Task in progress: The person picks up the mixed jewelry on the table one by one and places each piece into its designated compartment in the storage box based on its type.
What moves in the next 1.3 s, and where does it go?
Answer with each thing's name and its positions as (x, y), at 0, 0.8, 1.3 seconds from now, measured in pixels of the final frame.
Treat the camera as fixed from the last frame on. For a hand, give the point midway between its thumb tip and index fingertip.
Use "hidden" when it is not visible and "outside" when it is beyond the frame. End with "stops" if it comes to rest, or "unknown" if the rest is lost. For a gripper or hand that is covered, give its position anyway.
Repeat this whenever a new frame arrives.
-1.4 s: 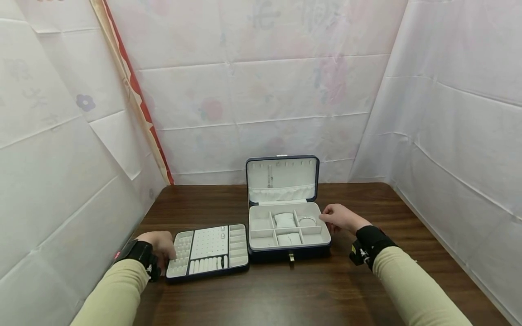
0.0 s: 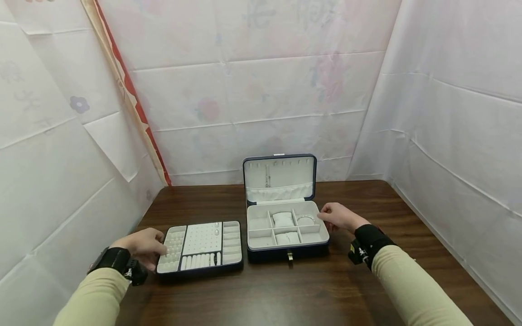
white compartment jewelry tray with navy rim: (201, 247) (198, 236) (206, 232)
left hand: (156, 252) (154, 241) (162, 235)
right hand: (313, 218) (311, 209) (284, 215)

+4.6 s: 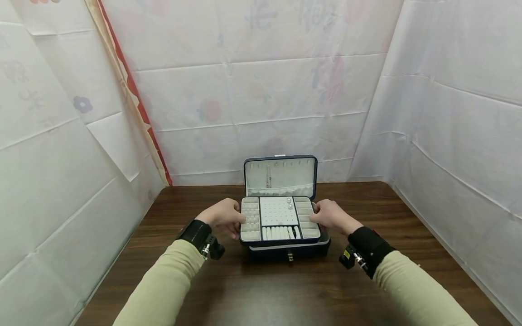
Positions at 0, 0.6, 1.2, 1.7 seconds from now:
left hand: (234, 222) (240, 226) (240, 227) (241, 231)

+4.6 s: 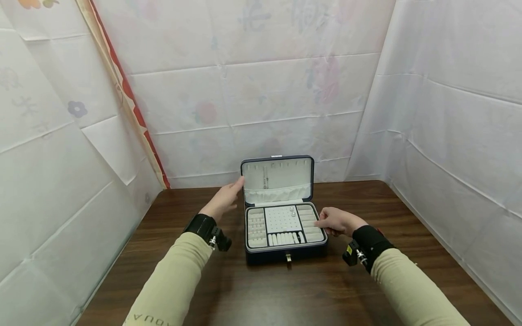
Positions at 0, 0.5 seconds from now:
left hand: (234, 181) (232, 170)

